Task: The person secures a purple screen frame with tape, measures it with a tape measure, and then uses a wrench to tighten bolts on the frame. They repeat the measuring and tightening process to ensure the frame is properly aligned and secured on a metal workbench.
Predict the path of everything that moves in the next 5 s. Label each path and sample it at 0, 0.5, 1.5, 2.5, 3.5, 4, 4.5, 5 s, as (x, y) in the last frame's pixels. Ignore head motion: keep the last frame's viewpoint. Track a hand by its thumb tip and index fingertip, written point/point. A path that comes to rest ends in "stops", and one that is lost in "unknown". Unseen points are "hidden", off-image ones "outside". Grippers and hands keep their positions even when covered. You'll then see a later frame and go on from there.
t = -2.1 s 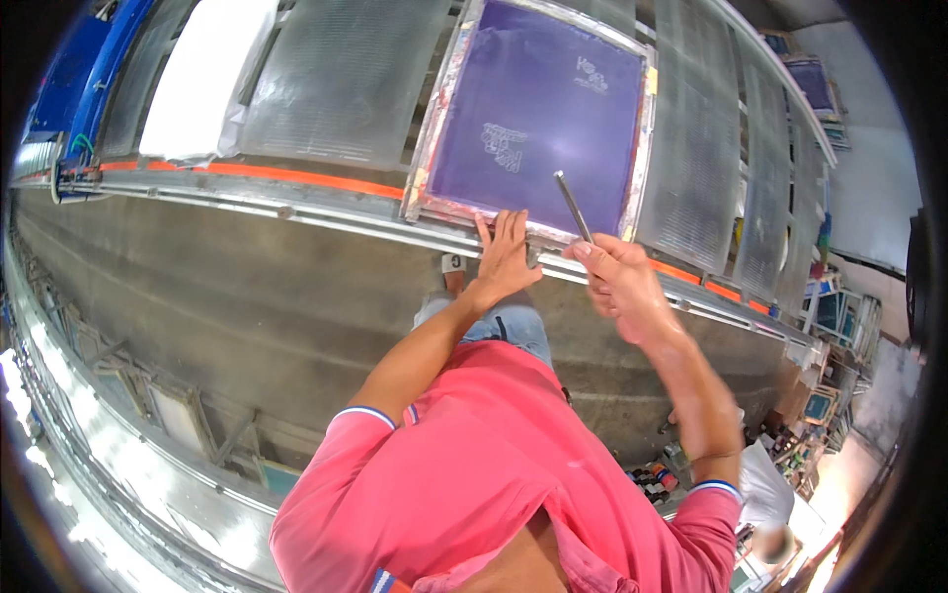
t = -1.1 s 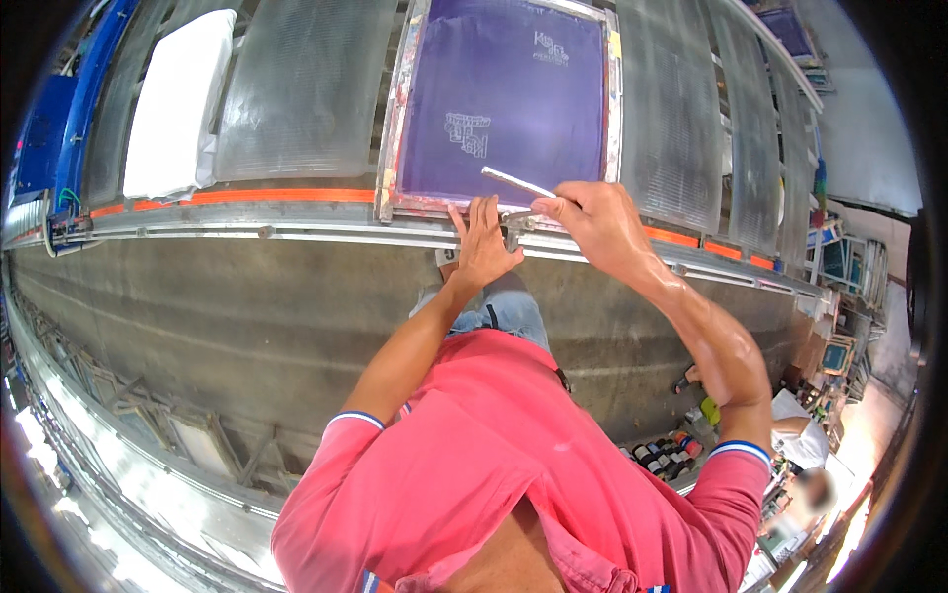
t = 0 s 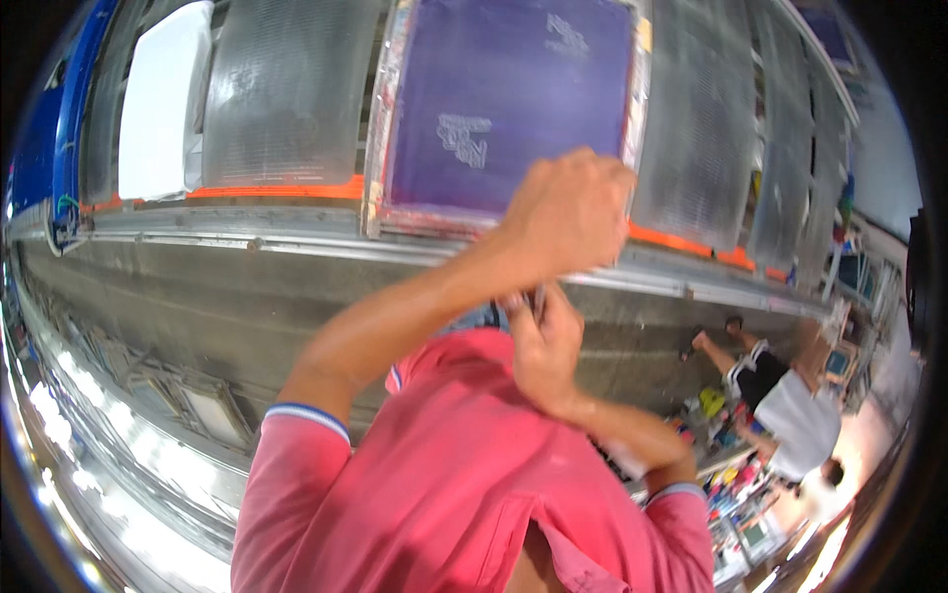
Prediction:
metal T-handle wrench: (536, 301) (551, 287) (633, 230) (594, 296) (559, 288) (561, 276) (534, 308) (549, 303)
left hand: (613, 208)/(615, 194) (650, 223)/(658, 180) (482, 201)/(498, 193) (661, 232)/(666, 202) (578, 194)/(554, 159) (630, 201)/(630, 169) (616, 239)/(624, 234) (569, 189)/(575, 185)
right hand: (512, 285)/(511, 287) (524, 272)/(514, 265) (611, 266)/(601, 262) (573, 278)/(572, 290) (516, 289)/(527, 284) (542, 274)/(542, 265) (504, 295)/(523, 267) (545, 316)/(558, 283)

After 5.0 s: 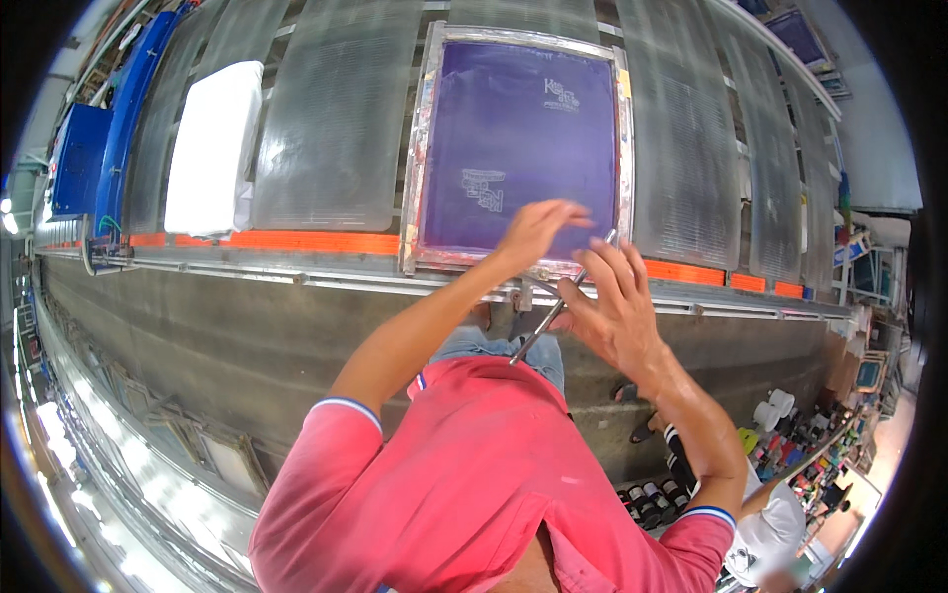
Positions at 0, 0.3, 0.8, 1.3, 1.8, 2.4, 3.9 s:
purple screen printing frame: (523, 145) (523, 145) (523, 145) (523, 145) (523, 145) (531, 151) (550, 161)
metal T-handle wrench: (560, 304) (532, 301) (539, 299) (545, 308) (571, 261) hidden hidden
left hand: (571, 220)/(576, 218) (491, 282)/(495, 260) (484, 247)/(479, 208) (501, 250)/(509, 198) (402, 209)/(394, 187) (429, 233)/(403, 237) (419, 254)/(404, 257)
right hand: (559, 320)/(564, 283) (528, 306)/(566, 302) (547, 306)/(535, 290) (552, 318)/(537, 303) (581, 278)/(578, 268) (643, 216)/(651, 206) (635, 214)/(654, 220)

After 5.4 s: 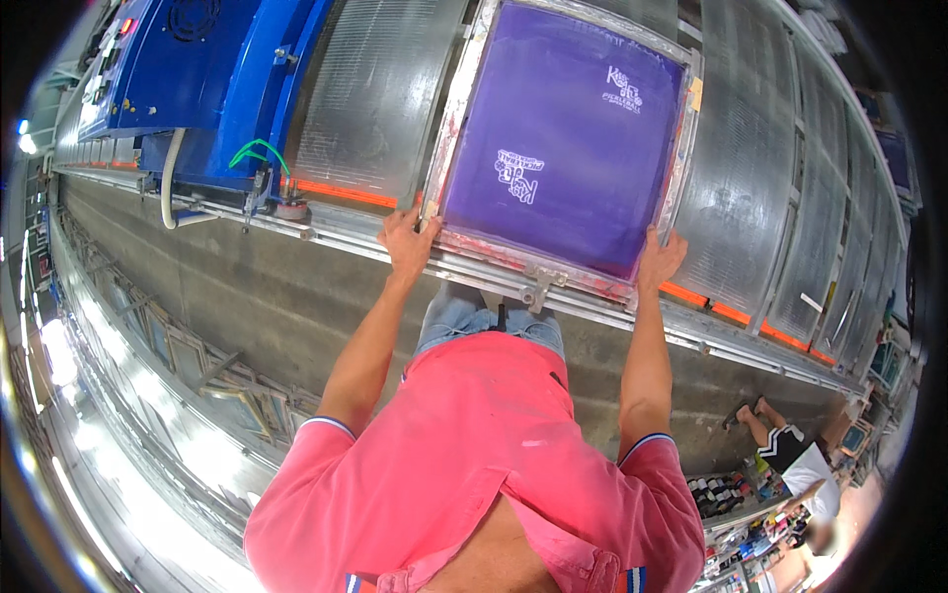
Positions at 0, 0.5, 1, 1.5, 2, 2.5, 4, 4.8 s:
purple screen printing frame: (570, 141) (566, 142) (563, 140) (573, 143) (574, 149) (664, 162) (565, 142) (563, 145)
left hand: (437, 222)/(419, 207) (430, 221)/(404, 208) (508, 227)/(488, 196) (524, 237)/(480, 198) (474, 214)/(449, 191) (521, 241)/(503, 214) (449, 194)/(429, 178) (444, 173)/(439, 165)
right hand: (649, 228)/(671, 230) (641, 235)/(667, 229) (639, 250)/(660, 247) (650, 267)/(670, 264) (660, 238)/(680, 242) (738, 265)/(752, 272) (650, 226)/(671, 229) (650, 226)/(672, 229)

